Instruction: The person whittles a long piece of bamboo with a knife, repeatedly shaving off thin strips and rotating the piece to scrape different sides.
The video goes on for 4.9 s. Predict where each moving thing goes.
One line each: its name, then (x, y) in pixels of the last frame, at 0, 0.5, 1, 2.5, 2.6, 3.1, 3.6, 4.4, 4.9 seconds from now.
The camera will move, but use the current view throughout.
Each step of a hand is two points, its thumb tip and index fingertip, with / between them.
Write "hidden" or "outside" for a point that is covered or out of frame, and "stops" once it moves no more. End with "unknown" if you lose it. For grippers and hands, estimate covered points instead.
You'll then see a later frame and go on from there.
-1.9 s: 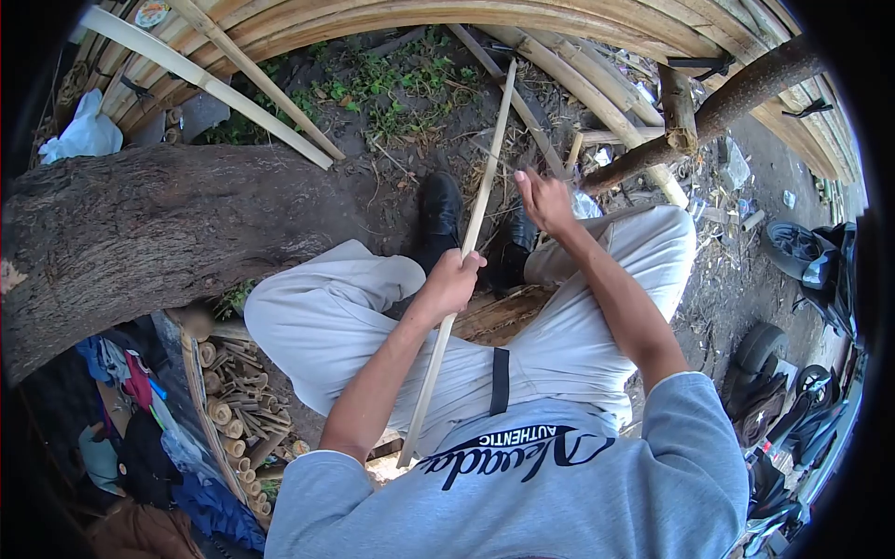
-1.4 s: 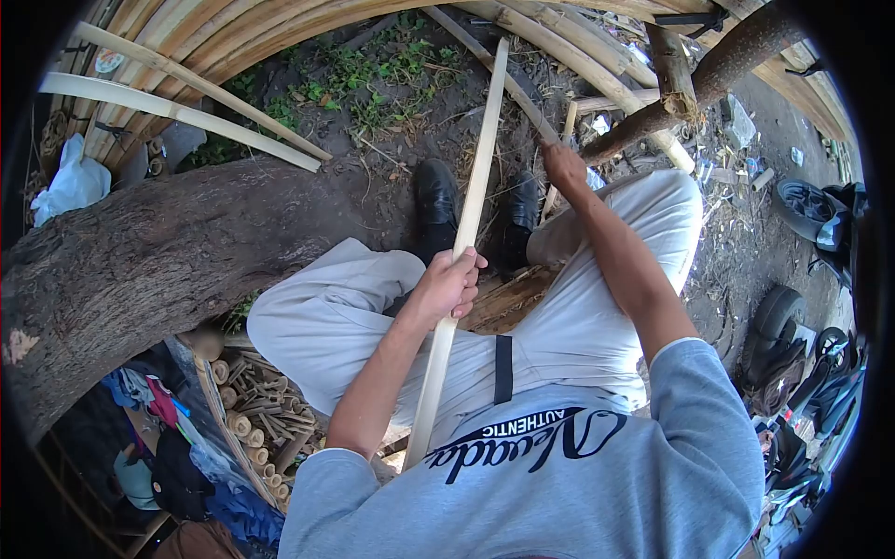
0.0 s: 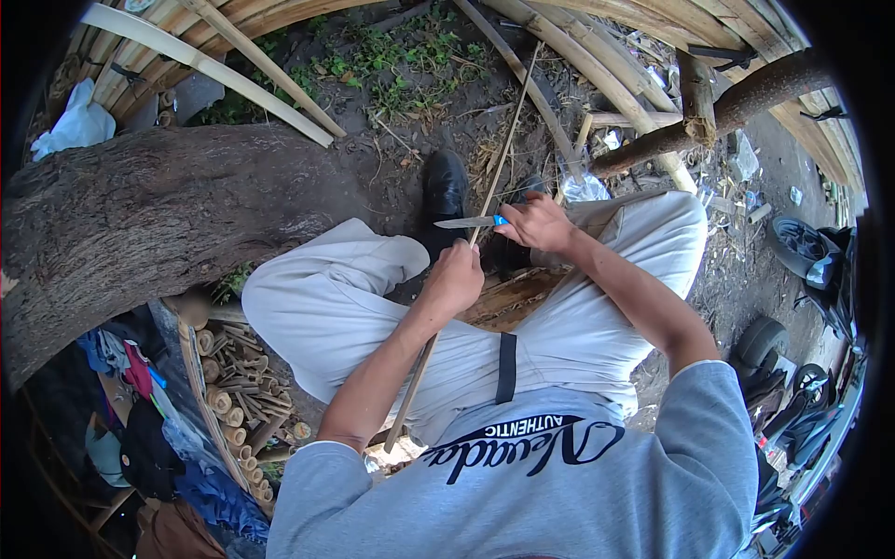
long pale bamboo strip: (471, 252) (474, 253) (466, 246) (479, 247) (475, 249) (458, 242) (476, 257) (471, 271) (479, 282)
blue-handled knife: (488, 221) (566, 157) (570, 148) (546, 139) (539, 144) (551, 176) (541, 164) (577, 180) (566, 177)
left hand: (475, 247)/(466, 259) (479, 245)/(469, 259) (476, 240)/(472, 254) (462, 338)/(454, 349) (459, 347)/(452, 357) (439, 335)/(451, 350) (452, 353)/(454, 364) (442, 340)/(451, 355) (453, 358)/(444, 375)
right hand: (495, 229)/(511, 218) (562, 153)/(571, 162) (566, 141)/(566, 160) (586, 133)/(518, 153) (584, 137)/(512, 157) (549, 159)/(537, 172) (498, 169)/(496, 177) (554, 206)/(553, 210) (517, 181)/(530, 190)

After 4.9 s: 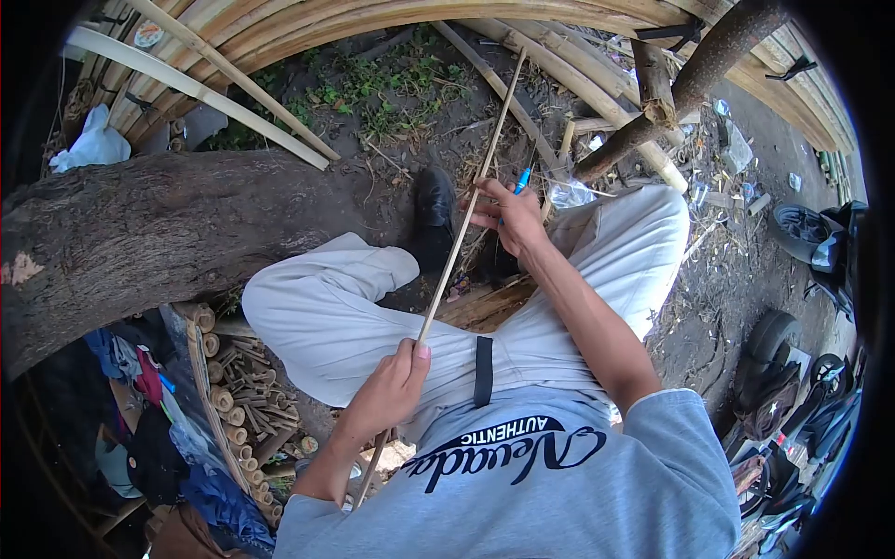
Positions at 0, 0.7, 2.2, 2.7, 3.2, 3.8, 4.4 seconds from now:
long pale bamboo strip: (446, 275) (441, 242) (464, 242) (472, 242) (463, 232) (449, 245) (437, 256)
blue-handled knife: (526, 175) (515, 200) (531, 146) (516, 156) (492, 171) (466, 196) (480, 178)
left hand: (421, 345)/(418, 365) (450, 202)/(461, 245) (466, 229)/(462, 271) (470, 235)/(455, 286) (468, 210)/(486, 256) (453, 210)/(472, 261) (446, 213)/(447, 258)
right hand: (479, 183)/(493, 190) (516, 203)/(515, 232) (527, 146)/(538, 160) (496, 163)/(502, 191) (477, 173)/(480, 202) (460, 202)/(466, 220) (486, 189)/(511, 183)

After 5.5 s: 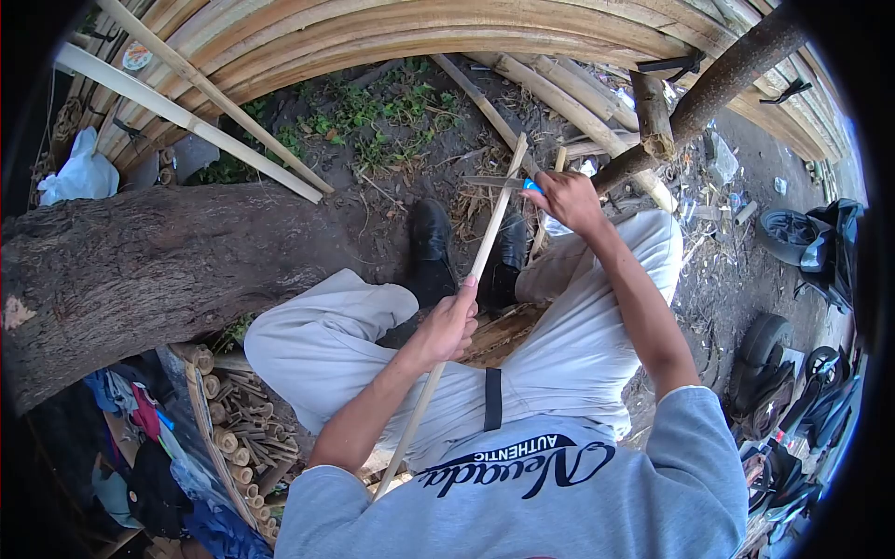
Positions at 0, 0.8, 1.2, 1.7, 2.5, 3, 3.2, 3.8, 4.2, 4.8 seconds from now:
long pale bamboo strip: (461, 307) (444, 307) (459, 298) (459, 313) (459, 302) (450, 300) (458, 295) stops
blue-handled knife: (517, 183) (528, 173) (479, 254) (564, 162) (493, 243) (489, 236) (479, 256) (506, 219) (484, 255) (490, 246)
left hand: (468, 273)/(465, 317) (452, 262)/(454, 305) (459, 265)/(461, 313) (465, 271)/(466, 319) (465, 273)/(465, 317) (455, 258)/(462, 303) (461, 266)/(464, 309) stops
right hand: (521, 201)/(542, 194) (535, 175)/(534, 201) (489, 265)/(515, 262) (563, 169)/(581, 181) (501, 259)/(529, 245) (497, 245)/(520, 246) (488, 266)/(515, 263) (513, 225)/(531, 234) (492, 269)/(519, 262) (499, 252)/(523, 252)

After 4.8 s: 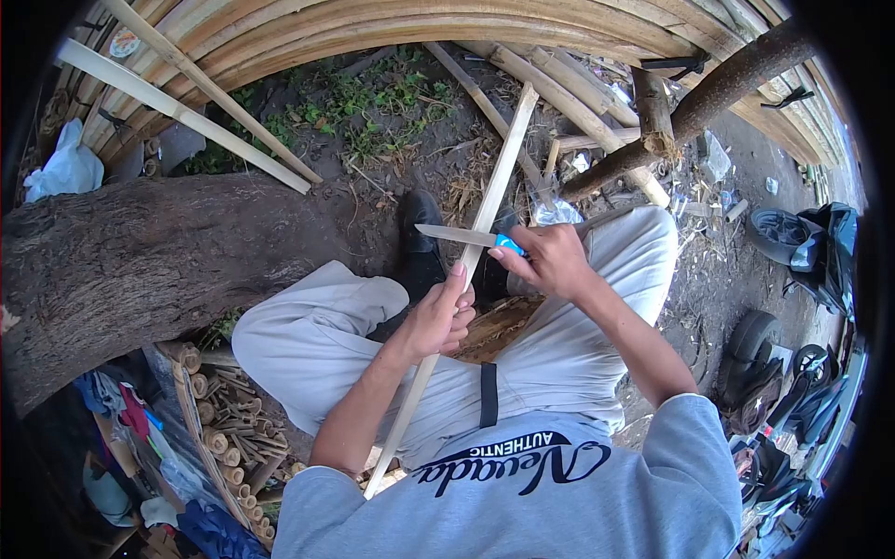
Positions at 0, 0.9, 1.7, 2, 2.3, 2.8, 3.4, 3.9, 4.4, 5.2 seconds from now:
long pale bamboo strip: (456, 289) (457, 300) (456, 294) (466, 281) (476, 276) (479, 271) (469, 279) (468, 285) (468, 291) (467, 280)
blue-handled knife: (488, 240) (487, 244) (514, 217) (501, 246) (507, 254) (506, 250) (486, 255) (487, 253) (521, 183) (497, 228)
right hand: (498, 247)/(522, 247) (497, 252)/(523, 251) (519, 225)/(541, 231) (504, 255)/(530, 256) (513, 264)/(543, 260) (508, 262)/(534, 255) (493, 265)/(521, 261) (493, 266)/(524, 258) (525, 196)/(545, 204) (503, 242)/(530, 233)

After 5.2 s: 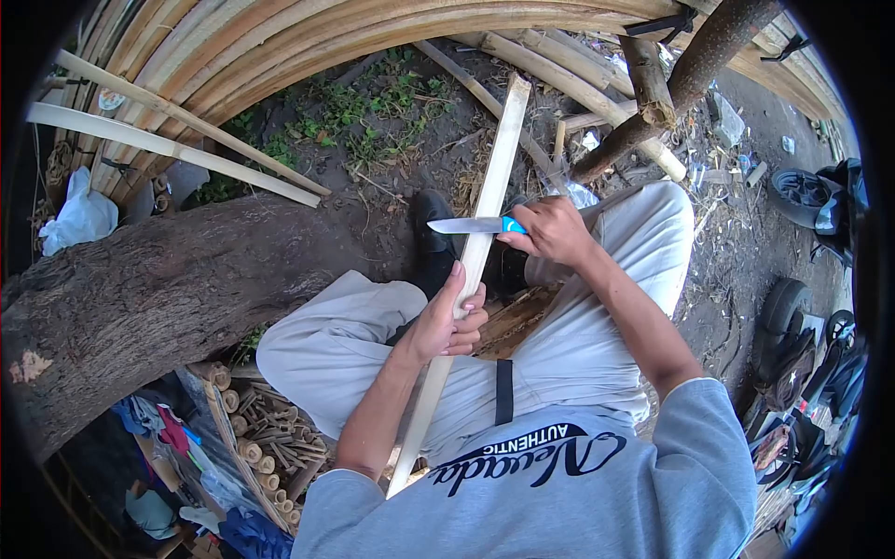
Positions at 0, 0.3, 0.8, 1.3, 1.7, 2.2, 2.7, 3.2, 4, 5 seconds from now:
long pale bamboo strip: (466, 282) (462, 290) (464, 290) (471, 295) (473, 301) (480, 291) (485, 295) (479, 297) (473, 310) (460, 320)
blue-handled knife: (495, 225) (506, 188) (518, 178) (544, 156) (553, 133) (529, 169) (548, 144) (541, 144) (548, 139) (602, 150)
left hand: (456, 261)/(465, 311) (457, 261)/(466, 310) (455, 261)/(465, 311) (460, 271)/(465, 324) (467, 273)/(473, 322) (470, 273)/(475, 324) (476, 273)/(481, 322) (474, 274)/(478, 323) (473, 275)/(476, 323) (469, 279)/(469, 321)
right hand: (503, 239)/(530, 226) (518, 190)/(545, 189) (523, 187)/(548, 191) (539, 171)/(565, 177) (553, 144)/(577, 157) (532, 180)/(554, 185) (548, 153)/(572, 162) (542, 155)/(564, 165) (548, 150)/(570, 162) (583, 144)/(593, 170)

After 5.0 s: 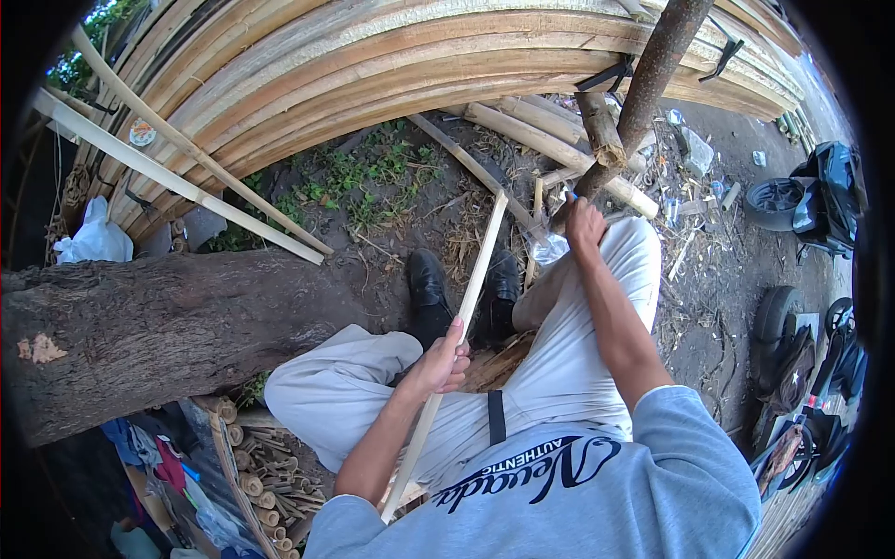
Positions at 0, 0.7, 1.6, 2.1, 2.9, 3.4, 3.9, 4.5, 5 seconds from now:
long pale bamboo strip: (452, 349) (442, 319) (445, 322) (441, 330) (438, 327) (449, 329) (470, 320) (445, 310) (444, 326)
blue-handled knife: (571, 197) (456, 284) (470, 256) (461, 278) (454, 295) (492, 232) (503, 210) (481, 245) (464, 278)
left hand: (458, 313)/(460, 351) (438, 285)/(448, 324) (428, 278)/(453, 320) (424, 284)/(456, 325) (408, 275)/(457, 310) (425, 278)/(470, 315) (457, 303)/(493, 328) (440, 274)/(474, 302) (439, 293)/(468, 320)
right hand: (553, 195)/(564, 216) (464, 292)/(483, 287) (475, 262)/(492, 268) (470, 281)/(491, 276) (463, 296)/(487, 287) (469, 243)/(484, 267) (485, 227)/(494, 250) (485, 244)/(497, 263) (472, 284)/(489, 279)

